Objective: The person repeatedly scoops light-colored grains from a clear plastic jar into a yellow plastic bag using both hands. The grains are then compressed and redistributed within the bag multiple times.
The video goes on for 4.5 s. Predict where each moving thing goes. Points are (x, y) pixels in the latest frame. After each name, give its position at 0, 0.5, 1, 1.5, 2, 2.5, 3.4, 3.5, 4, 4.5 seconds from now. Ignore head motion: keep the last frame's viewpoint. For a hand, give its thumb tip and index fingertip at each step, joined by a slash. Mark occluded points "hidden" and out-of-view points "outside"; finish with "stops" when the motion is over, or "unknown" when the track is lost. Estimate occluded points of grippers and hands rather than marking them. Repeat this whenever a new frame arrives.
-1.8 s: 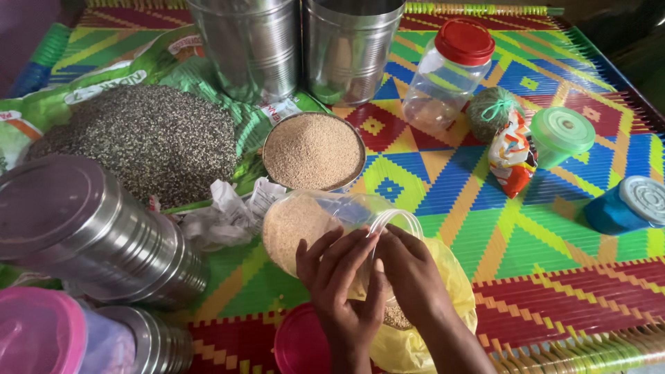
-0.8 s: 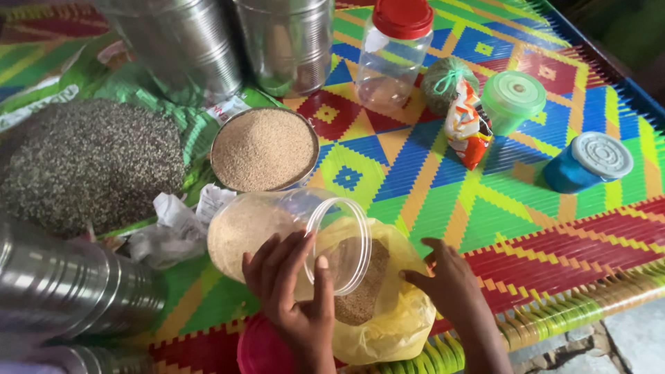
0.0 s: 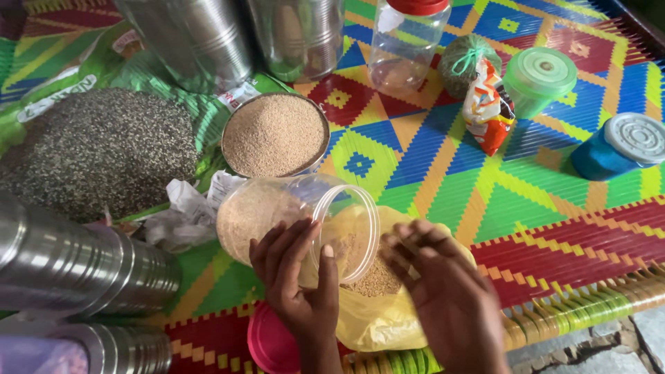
clear open plastic jar: (297, 225) (289, 226) (288, 227) (285, 227) (285, 229) (287, 225) (283, 232) (281, 232) (271, 231) (260, 231)
right hand: (430, 256)/(418, 233) (398, 249)/(395, 238) (413, 243)/(413, 258) (393, 243)/(392, 241) (392, 241)/(382, 238) (395, 239)/(372, 232) (415, 250)/(399, 239) (418, 247)/(401, 237) (394, 219)/(379, 214) (335, 221)/(323, 219)

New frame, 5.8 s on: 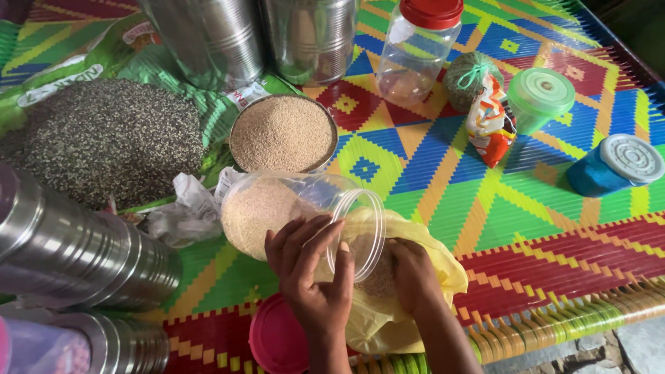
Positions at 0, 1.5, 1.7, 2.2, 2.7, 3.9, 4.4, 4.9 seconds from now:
clear open plastic jar: (301, 222) (312, 219) (315, 219) (302, 219) (288, 219) (310, 221) stops
right hand: (394, 243)/(382, 243) (413, 242)/(399, 232) (418, 244)/(407, 234) (420, 232)/(406, 224) (350, 209)/(334, 211) (400, 247)/(397, 233) (395, 238)/(385, 237) (397, 240)/(378, 238)

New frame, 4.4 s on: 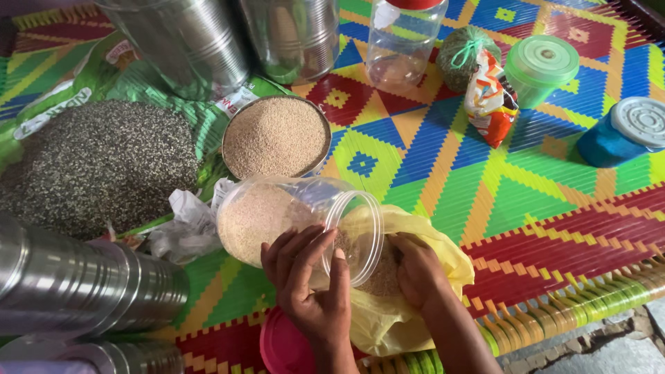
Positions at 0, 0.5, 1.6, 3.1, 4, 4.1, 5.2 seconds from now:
clear open plastic jar: (298, 229) (298, 228) (289, 229) (282, 232) (307, 231) (309, 230) (298, 227)
left hand: (338, 252)/(332, 231) (340, 252)/(333, 232) (335, 253)/(328, 232) (332, 254)/(324, 236) (344, 240)/(284, 229) (343, 240)/(287, 225) (343, 241)/(285, 221)
right hand: (397, 234)/(387, 234) (401, 235)/(381, 234) (423, 223)/(415, 216) (387, 270)/(379, 254) (400, 246)/(391, 231) (402, 242)/(402, 220) (384, 257)/(385, 267)

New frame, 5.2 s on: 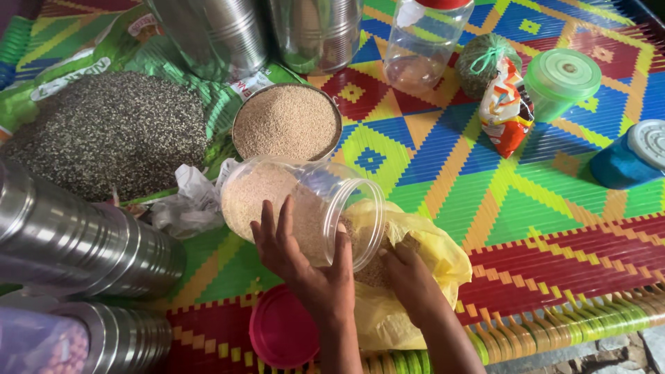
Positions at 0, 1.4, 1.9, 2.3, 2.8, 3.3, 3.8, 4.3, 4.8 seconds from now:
clear open plastic jar: (301, 211) (304, 212) (298, 215) (287, 215) (274, 211) (275, 213) (293, 213) (301, 210) (307, 211)
right hand: (383, 253)/(382, 263) (400, 239)/(380, 231) (419, 240)/(408, 232) (414, 216)/(402, 211) (341, 195)/(321, 192) (408, 249)/(401, 240) (395, 243)/(380, 237) (391, 239)/(377, 235) (399, 237)/(383, 232)

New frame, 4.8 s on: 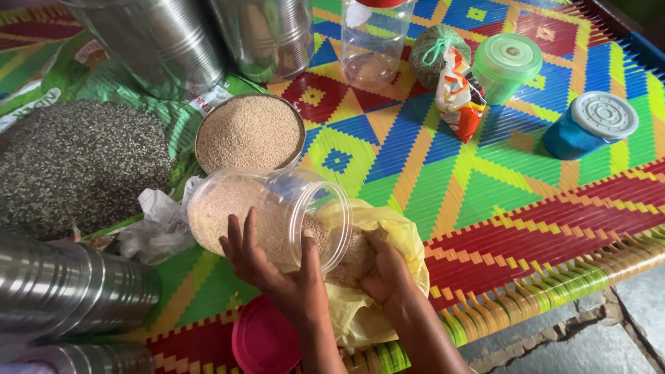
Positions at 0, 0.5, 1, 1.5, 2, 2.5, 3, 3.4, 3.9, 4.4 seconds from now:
clear open plastic jar: (268, 220) (270, 219) (261, 220) (248, 223) (245, 221) (249, 222) (254, 220) (259, 220) (266, 218) (259, 218)
right hand: (371, 233)/(355, 231) (379, 238)/(367, 231) (394, 230)/(377, 220) (329, 201)/(308, 200) (317, 203)/(293, 204) (363, 243)/(352, 236) (361, 235)/(353, 230) (363, 230)/(350, 229) (365, 229)/(347, 228) (385, 231)/(368, 226)

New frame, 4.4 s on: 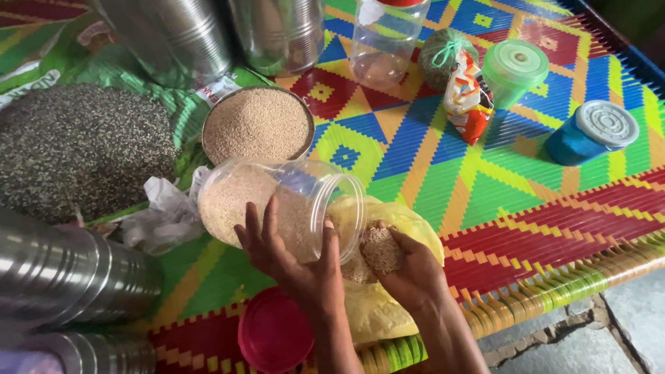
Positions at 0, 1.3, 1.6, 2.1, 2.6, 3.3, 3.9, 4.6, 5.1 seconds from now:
clear open plastic jar: (279, 209) (274, 210) (275, 207) (265, 221) (293, 214) (277, 202) (274, 189) (257, 184) (257, 184)
left hand: (330, 225)/(272, 203) (328, 225)/(266, 202) (328, 226)/(270, 199) (262, 255)/(219, 234) (305, 234)/(237, 215) (270, 232)/(204, 229) (324, 228)/(270, 209) (275, 233)/(251, 230) (329, 251)/(306, 241)
right hand: (396, 229)/(379, 223) (323, 202)/(303, 196) (401, 210)/(379, 201) (369, 241)/(363, 227) (368, 245)/(360, 231) (364, 248)/(352, 216) (412, 219)/(403, 204) (413, 222)/(410, 203) (417, 236)/(427, 220)

